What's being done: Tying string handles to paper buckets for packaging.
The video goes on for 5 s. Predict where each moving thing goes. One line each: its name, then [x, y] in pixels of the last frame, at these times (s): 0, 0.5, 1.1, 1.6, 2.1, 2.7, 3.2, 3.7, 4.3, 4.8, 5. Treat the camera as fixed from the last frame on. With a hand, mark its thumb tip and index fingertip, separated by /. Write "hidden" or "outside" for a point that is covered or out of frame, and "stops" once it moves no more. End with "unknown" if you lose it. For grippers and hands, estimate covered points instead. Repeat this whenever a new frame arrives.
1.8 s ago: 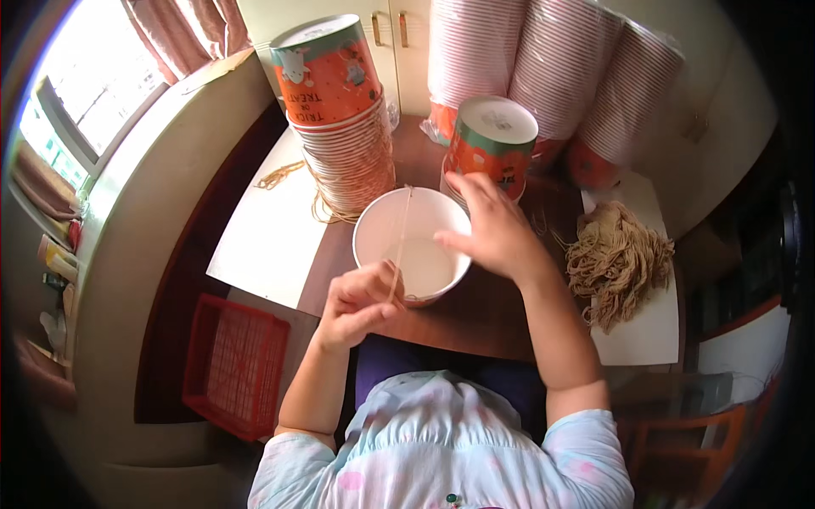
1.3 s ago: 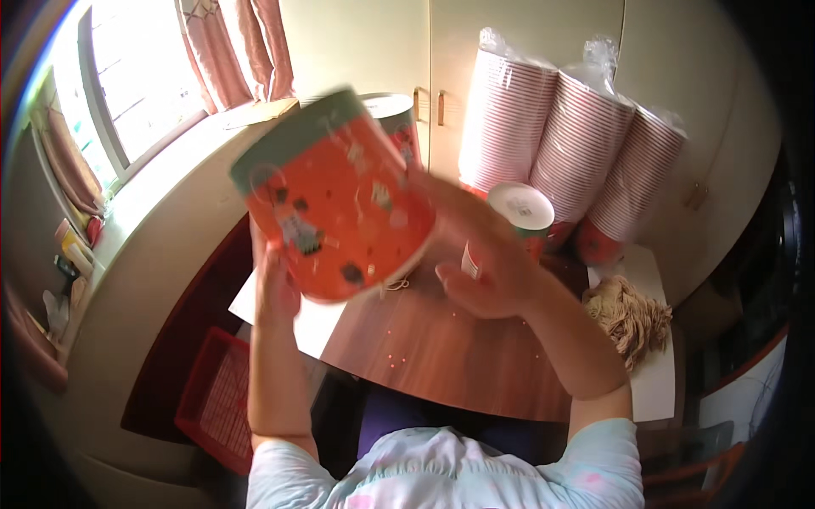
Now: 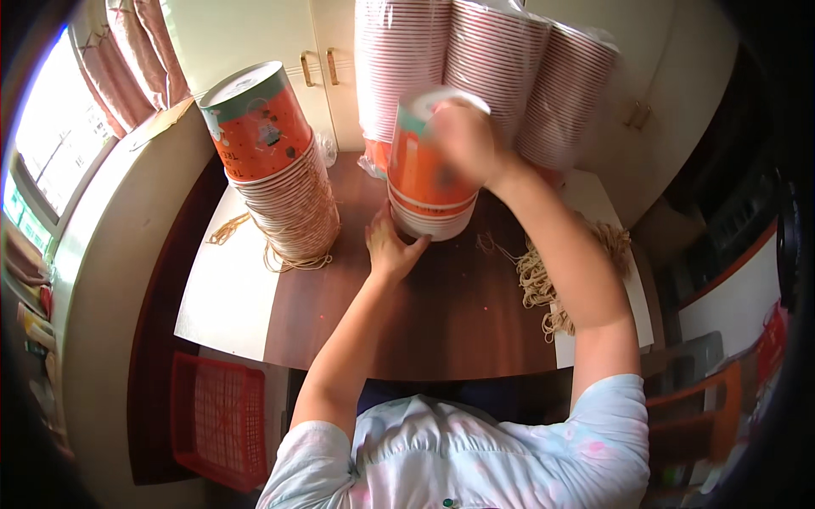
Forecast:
orange Halloween paper bucket: [436, 150] [466, 73] [400, 292] [415, 305] stops
piece of tan string: hidden hidden [488, 243] [518, 196] [522, 200] [516, 180] [614, 101] [542, 222] [491, 286] [459, 328] [456, 330]
piece of tan string: hidden hidden [485, 241] [518, 202] [533, 223] [471, 221] [451, 248] [485, 267] stops
left hand: [429, 240]/[381, 199] [444, 232]/[391, 181] [341, 277]/[354, 252] [356, 270]/[347, 251] [497, 216]/[497, 223] [470, 179]/[471, 184] [470, 224]/[468, 222] [498, 266]/[494, 242] [474, 299]/[472, 294] [448, 332]/[453, 324] [442, 335]/[447, 327]
right hand: [432, 129]/[443, 122] [529, 63]/[539, 65] [489, 261]/[490, 258] [515, 175]/[517, 180] [509, 142]/[510, 158] [539, 153]/[546, 163] [713, 48]/[701, 44] [561, 188]/[548, 196] [525, 256]/[514, 263] [457, 341]/[453, 305] [458, 336]/[456, 317]

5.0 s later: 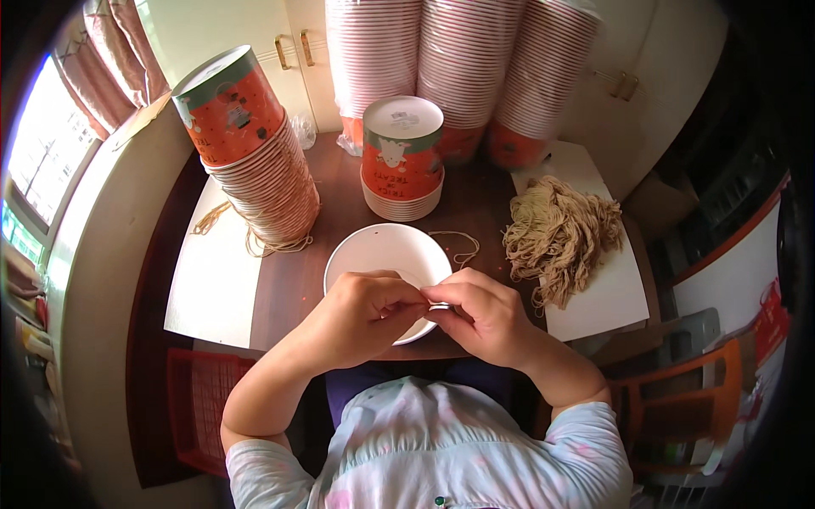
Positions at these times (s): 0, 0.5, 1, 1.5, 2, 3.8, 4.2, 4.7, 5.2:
orange Halloween paper bucket: [387, 275] [387, 275] [387, 275] [387, 275] [410, 266] [412, 283] [400, 257] [396, 264] [385, 261]
piece of tan string: [432, 305] [421, 306] [416, 341] [407, 321] [477, 287] [381, 306] [392, 299] [383, 315] [380, 333]
left hand: [417, 312]/[422, 304] [406, 304]/[413, 310] [405, 345]/[402, 345] [388, 343]/[395, 324] [353, 261]/[353, 243] [335, 302]/[341, 306] [358, 306]/[365, 309] [381, 339]/[381, 321] [368, 336]/[372, 329]
right hand: [435, 313]/[430, 292] [439, 308]/[432, 299] [430, 341]/[425, 332] [414, 323]/[414, 316] [449, 246]/[449, 246] [416, 351]/[403, 294] [428, 308]/[431, 304] [377, 362]/[375, 348] [388, 332]/[392, 322]

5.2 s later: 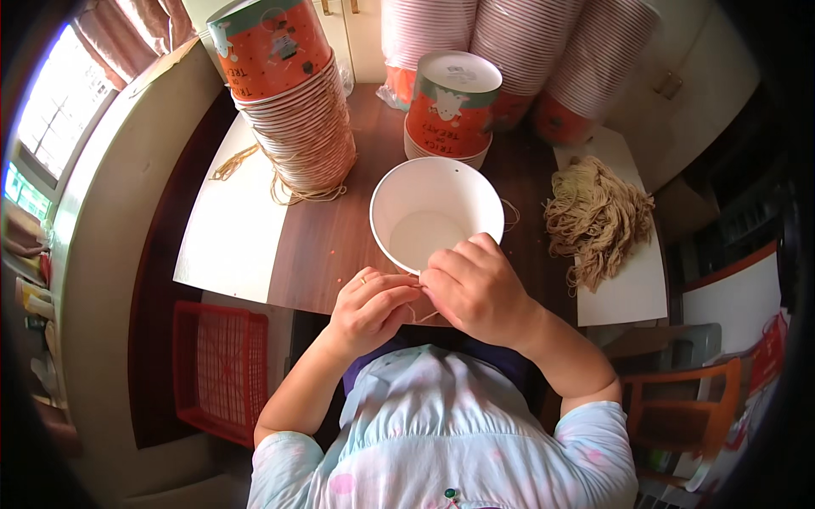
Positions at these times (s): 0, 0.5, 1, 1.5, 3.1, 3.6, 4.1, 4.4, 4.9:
orange Halloween paper bucket: [436, 218] [435, 218] [406, 209] [370, 214] [362, 213] [367, 211] [363, 229] [380, 229] [455, 245]
piece of tan string: [422, 295] [417, 290] [406, 284] [388, 282] [380, 281] [380, 284] [385, 304] [402, 298] [430, 287]
left hand: [406, 298]/[413, 291] [404, 297]/[408, 288] [400, 285]/[395, 281] [383, 294]/[381, 281] [367, 293]/[369, 285] [373, 302]/[379, 304] [384, 324]/[381, 330] [390, 327]/[388, 326] [340, 249]/[333, 251]
right hand: [431, 295]/[437, 284] [439, 299]/[437, 292] [417, 288]/[415, 270] [399, 277]/[389, 276] [398, 266]/[398, 261] [414, 278]/[414, 257] [399, 287]/[393, 279] [432, 278]/[426, 274] [511, 298]/[478, 230]

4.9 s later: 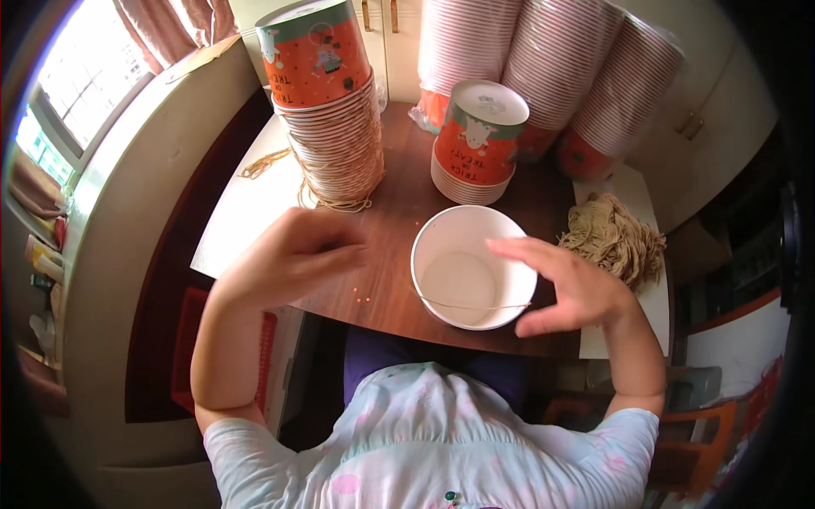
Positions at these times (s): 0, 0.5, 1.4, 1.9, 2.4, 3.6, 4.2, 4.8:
orange Halloween paper bucket: [472, 267] [474, 268] [474, 268] [482, 277] [483, 277] [480, 251] [480, 261] [476, 260]
piece of tan string: [446, 304] [459, 237] [476, 235] [445, 254] [438, 252] [456, 306] [436, 291] [439, 267]
left hand: [366, 259]/[359, 259] [422, 238]/[415, 264] [423, 238]/[425, 210] [411, 256]/[419, 248] [418, 253]/[426, 247] [431, 292]/[439, 289] [418, 304]/[422, 300] [417, 310]/[417, 310]
right hand: [519, 323]/[495, 255] [499, 227]/[494, 236] [458, 237]/[460, 239] [451, 255]/[456, 260] [445, 253]/[448, 258] [466, 316]/[472, 302] [464, 303]/[465, 301] [442, 313]/[428, 266]

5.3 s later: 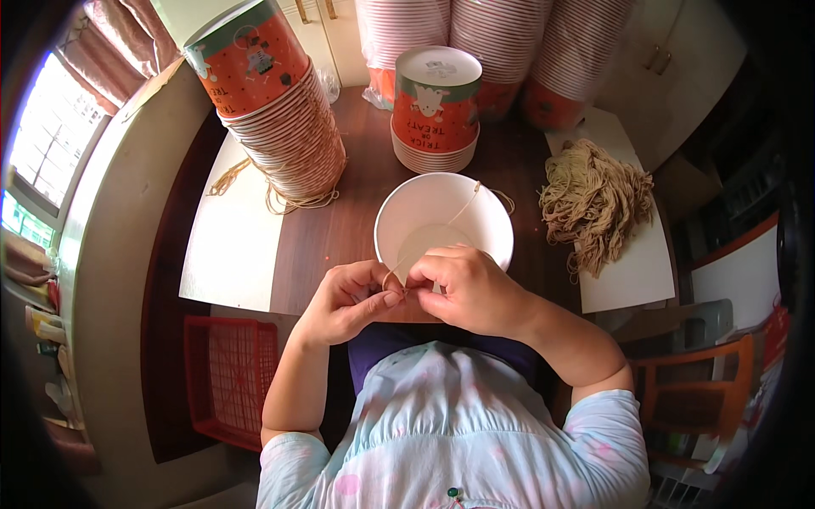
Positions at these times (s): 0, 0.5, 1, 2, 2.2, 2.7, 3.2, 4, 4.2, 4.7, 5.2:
orange Halloween paper bucket: [443, 234] [436, 241] [378, 215] [338, 224] [339, 223] [334, 225] [331, 226] [335, 221] [330, 215] [340, 216] [321, 215]
piece of tan string: [430, 235] [435, 248] [391, 232] [345, 237] [346, 236] [335, 238] [338, 238] [331, 232] [329, 221] [321, 229] [304, 222]
left hand: [394, 297]/[395, 294] [393, 300]/[388, 298] [379, 284]/[374, 283] [369, 297]/[364, 285] [364, 298]/[361, 290] [358, 299]/[354, 291] [354, 299]/[350, 292] [350, 290]/[351, 284] [339, 280]/[336, 270] [323, 293]/[325, 289] [303, 312]/[312, 312]
right hand: [420, 292]/[418, 287] [422, 320]/[425, 321] [406, 285]/[403, 276] [383, 278]/[369, 276] [383, 274]/[370, 272] [383, 269]/[367, 271] [371, 277]/[357, 275] [380, 265]/[390, 262] [381, 275]/[389, 264] [346, 282]/[347, 277] [379, 211]/[369, 176]

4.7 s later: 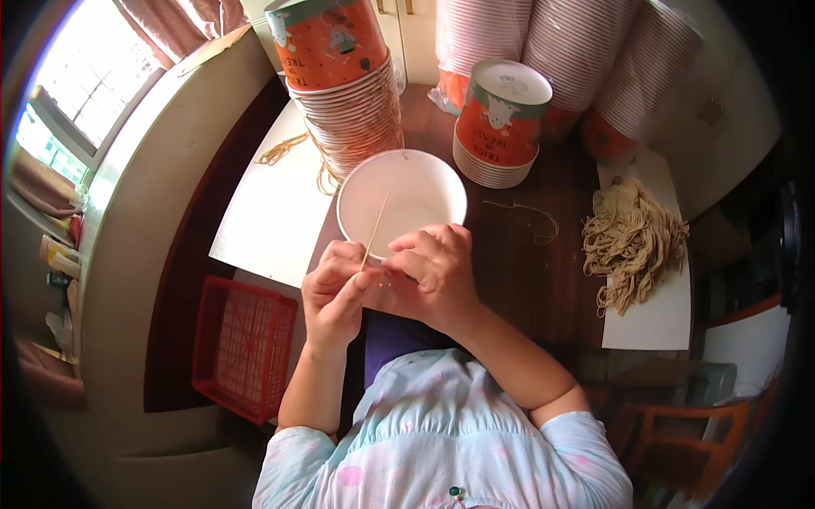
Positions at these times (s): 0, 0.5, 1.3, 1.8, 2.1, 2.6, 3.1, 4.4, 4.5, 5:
orange Halloween paper bucket: [401, 207] [382, 202] outside [324, 26] stops
orange Halloween paper bucket: [503, 115] [503, 115] [503, 115] [503, 115] [500, 109] [501, 105] [557, 1] [459, 243] [471, 253] [471, 253]
piece of tan string: [379, 216] [364, 206] hidden hidden hidden hidden hidden hidden hidden hidden
piece of tan string: [539, 211] [539, 211] [539, 211] [539, 211] [539, 211] [539, 211] [539, 211] [550, 221] [538, 224] [526, 257]
left hand: [370, 280]/[372, 277] [346, 296]/[354, 297] [248, 34]/[167, 2] [334, 56]/[266, 26] [437, 138]/[384, 81] [507, 172]/[450, 125] [522, 170]/[459, 119] [434, 310]/[432, 302] [445, 323]/[452, 303] [505, 226]/[504, 216]
right hand: [391, 273]/[393, 268] [437, 210]/[434, 173] outside [396, 61]/[399, 54] [518, 116]/[527, 103] [502, 98]/[506, 88] [597, 3]/outside [496, 200]/[500, 200] [521, 189]/[524, 189] [520, 226]/[520, 224]

